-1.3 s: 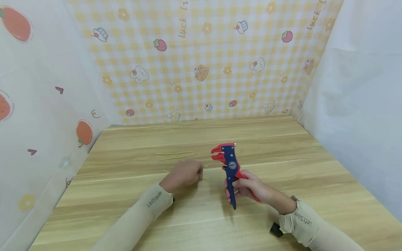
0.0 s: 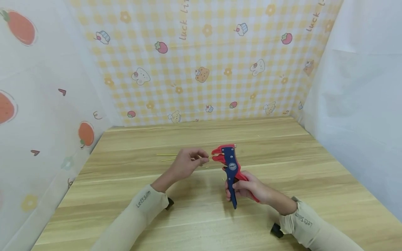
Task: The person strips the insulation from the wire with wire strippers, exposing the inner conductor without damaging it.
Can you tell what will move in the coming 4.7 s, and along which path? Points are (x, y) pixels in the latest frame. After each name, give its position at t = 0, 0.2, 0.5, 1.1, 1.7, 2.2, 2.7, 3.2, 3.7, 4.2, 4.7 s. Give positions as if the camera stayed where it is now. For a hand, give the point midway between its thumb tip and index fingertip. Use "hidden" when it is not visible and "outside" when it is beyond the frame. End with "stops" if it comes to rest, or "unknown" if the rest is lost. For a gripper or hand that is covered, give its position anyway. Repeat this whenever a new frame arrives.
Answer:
red and blue wire strippers: (232, 169) (232, 170) (233, 170) (235, 172) (236, 167) (235, 170) (232, 168) (234, 162) (232, 157) (233, 159) hidden
thin yellow wire: (187, 160) (188, 159) (187, 160) (188, 160) (188, 159) (188, 158) (181, 159) (174, 162) (172, 165) (173, 166) hidden
left hand: (205, 160) (206, 161) (206, 161) (207, 162) (205, 160) (203, 160) (195, 160) (185, 164) (183, 169) (183, 169) unknown
right hand: (224, 181) (226, 185) (227, 187) (227, 189) (230, 186) (228, 185) (229, 176) (231, 170) (232, 167) (234, 165) unknown

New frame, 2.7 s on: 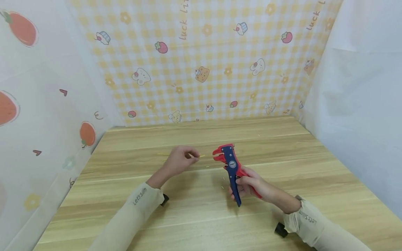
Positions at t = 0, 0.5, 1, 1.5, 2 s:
red and blue wire strippers: (232, 167) (234, 162) (232, 157) (233, 158) hidden
thin yellow wire: (182, 159) (174, 161) (173, 165) (173, 165) hidden
left hand: (196, 160) (185, 163) (183, 168) (183, 169) unknown
right hand: (229, 175) (231, 169) (233, 166) (234, 165) unknown

